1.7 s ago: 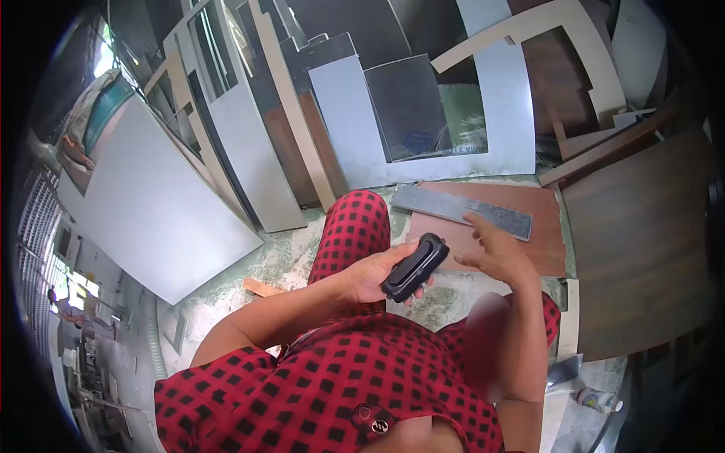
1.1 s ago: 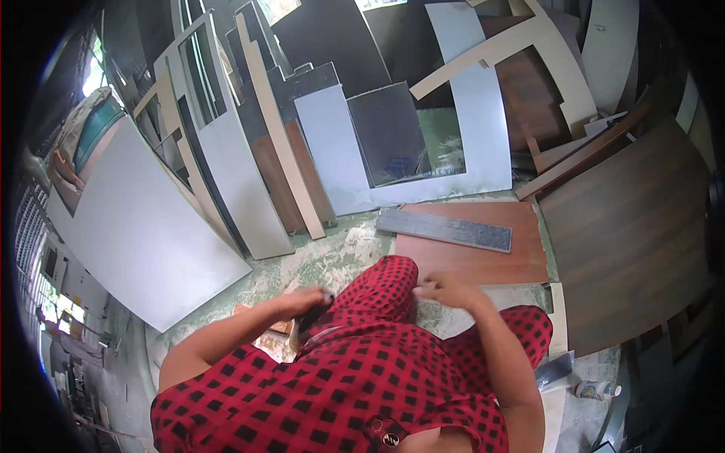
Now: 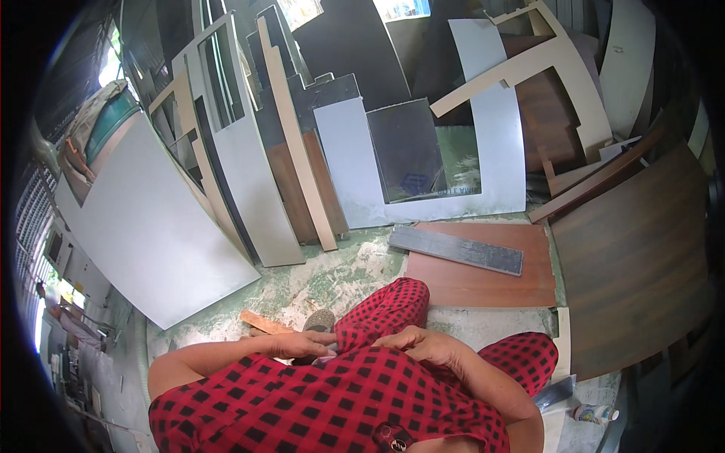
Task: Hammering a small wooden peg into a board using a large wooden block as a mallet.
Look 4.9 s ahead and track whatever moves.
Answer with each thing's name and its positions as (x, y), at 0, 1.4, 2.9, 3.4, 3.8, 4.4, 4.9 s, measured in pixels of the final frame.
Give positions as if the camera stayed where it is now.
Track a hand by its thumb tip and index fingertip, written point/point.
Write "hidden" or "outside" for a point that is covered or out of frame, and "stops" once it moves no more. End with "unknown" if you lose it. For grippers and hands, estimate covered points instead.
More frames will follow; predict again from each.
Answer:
left hand: (328, 359)/(342, 348) (320, 349)/(335, 339) (326, 351)/(327, 347) (321, 347)/(330, 337) (347, 341)/(353, 322) (350, 318)/(352, 319) (356, 300)/(353, 295)
right hand: (394, 365)/(373, 361) (390, 364)/(369, 347) (387, 364)/(365, 353) (387, 365)/(369, 355) (393, 345)/(386, 343) (394, 340)/(395, 337) (400, 347)/(399, 344)

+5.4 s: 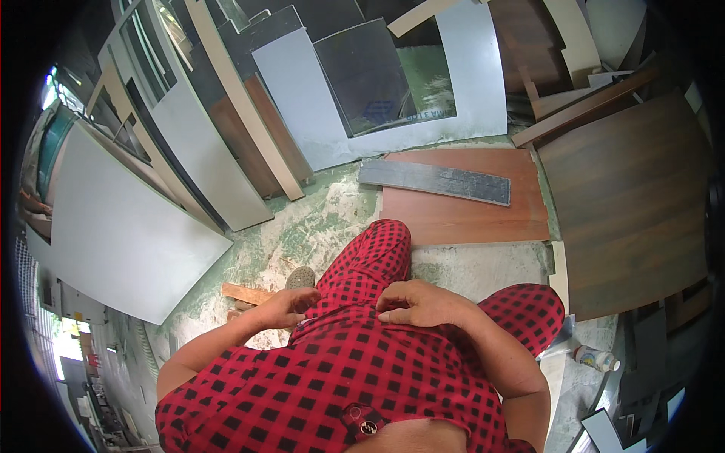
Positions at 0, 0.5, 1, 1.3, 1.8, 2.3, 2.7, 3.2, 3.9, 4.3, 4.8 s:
left hand: (305, 322)/(319, 297) (328, 313)/(344, 293) (333, 314)/(344, 284) (322, 305)/(323, 278) (325, 300)/(330, 279) (319, 290)/(319, 268) (323, 290)/(315, 267) (323, 292)/(324, 274) (329, 295)/(328, 275) (321, 290)/(319, 286) (322, 315)/(332, 294)
right hand: (384, 318)/(382, 310) (382, 320)/(381, 311) (362, 301)/(360, 295) (355, 305)/(351, 292) (358, 296)/(353, 292) (349, 290)/(344, 279) (344, 302)/(339, 288) (351, 297)/(349, 290) (347, 293)/(346, 286) (342, 297)/(340, 292) (369, 300)/(360, 298)

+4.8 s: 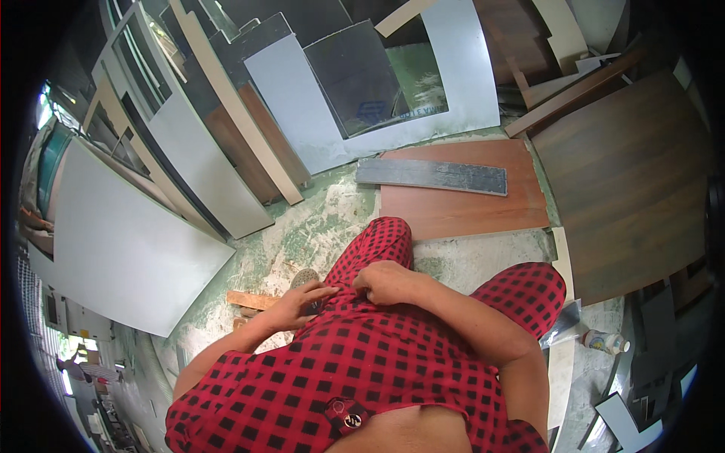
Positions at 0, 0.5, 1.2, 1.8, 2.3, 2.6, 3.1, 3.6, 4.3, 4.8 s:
large wooden block: (255, 301) (255, 301) (255, 301) (255, 301) (252, 301) (254, 303) (243, 301) (209, 182) (481, 178) (486, 189)
wooden-handled chisel: hidden hidden (261, 312) (261, 312) (261, 312) (262, 314) hidden hidden (452, 158) (463, 167)
left hand: (327, 312)/(335, 290) (320, 308)/(316, 302) (322, 382)/(323, 378) (283, 318)/(284, 321) (281, 298)/(283, 312) (283, 298)/(284, 316) (247, 296)/(252, 297) (206, 224)/(219, 213) (437, 231)/(420, 193) (450, 182)/(453, 190)
right hand: (373, 294)/(363, 293) (404, 259)/(400, 257) (420, 234)/(417, 221) (433, 228)/(435, 215) (460, 263)/(464, 252) (456, 265)/(460, 253) (438, 266)/(442, 253) (403, 224)/(409, 214) (467, 173)/(475, 164) (495, 174)/(482, 166)

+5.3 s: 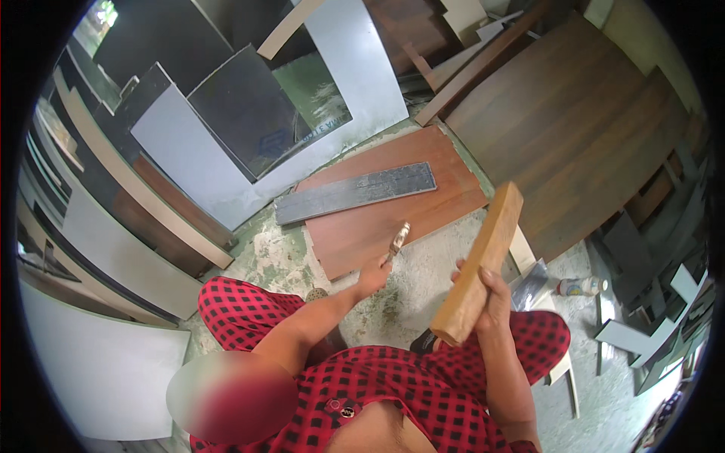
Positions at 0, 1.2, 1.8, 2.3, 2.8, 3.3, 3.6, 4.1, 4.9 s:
large wooden block: (480, 263) (420, 225) (461, 203) (470, 216) (452, 222) (422, 196) (395, 190) (386, 186) (372, 180)
wooden-handled chisel: (394, 249) (402, 301) (402, 301) (404, 305) (425, 302) (347, 192) (337, 198) (357, 189) (361, 192)
narrow grey board: (357, 191) (358, 202) (375, 213) stops
left hand: (391, 264)/(387, 272) (346, 229)/(336, 196) (378, 258)/(368, 225) (414, 319)/(421, 301) (426, 303)/(429, 296) (366, 197)/(361, 186) (355, 196)/(346, 189) (375, 191)/(365, 181) (377, 197)/(370, 185)
right hand: (483, 272)/(474, 255) (435, 250)/(444, 229) (466, 241)/(470, 210) (479, 251)/(478, 218) (471, 263)/(469, 230) (438, 244)/(442, 213) (403, 251)/(418, 215) (398, 248)/(416, 212) (394, 247)/(408, 219)

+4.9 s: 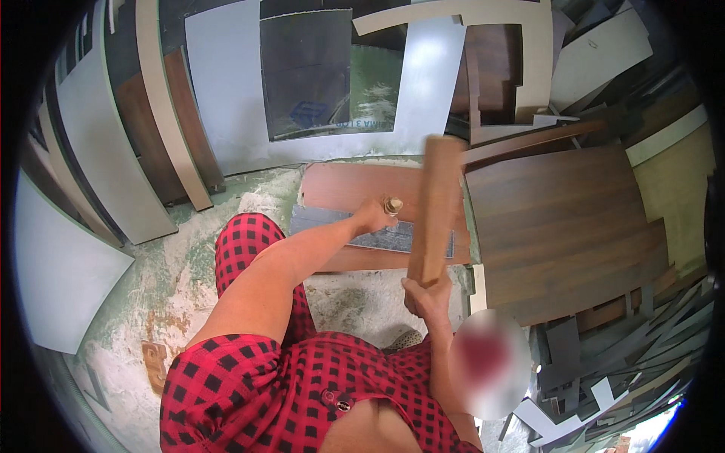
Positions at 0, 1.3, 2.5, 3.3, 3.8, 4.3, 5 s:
large wooden block: (434, 221) (437, 224) (470, 221) (477, 224) (463, 223) (432, 223) (458, 226)
left hand: (396, 221)/(394, 206) (401, 220)/(396, 210) (412, 227)/(408, 212) (394, 222)/(394, 213) (396, 226)/(398, 212) (388, 222)/(389, 208) (393, 217)/(391, 204)
right hand: (408, 279)/(426, 259) (404, 286)/(428, 257) (423, 281)/(438, 265) (416, 283)/(432, 263) (406, 283)/(417, 271) (396, 283)/(409, 265) (413, 278)/(425, 264)

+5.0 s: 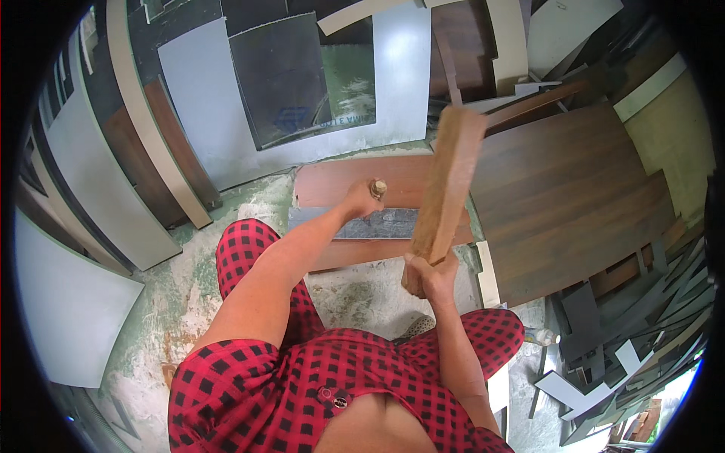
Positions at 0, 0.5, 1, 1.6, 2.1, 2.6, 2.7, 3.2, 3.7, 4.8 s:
large wooden block: (444, 199) (426, 189) (412, 211) (415, 194) (395, 224) (438, 191) (398, 219) (393, 222) (396, 223) (400, 215)
right hand: (406, 259)/(418, 243) (396, 266)/(403, 253) (398, 268)/(410, 251) (392, 266)/(400, 255) (392, 275)/(402, 261) (398, 261)/(409, 247) (395, 264)/(406, 251) (391, 271)/(401, 257) (393, 275)/(402, 260) (391, 268)/(399, 258)

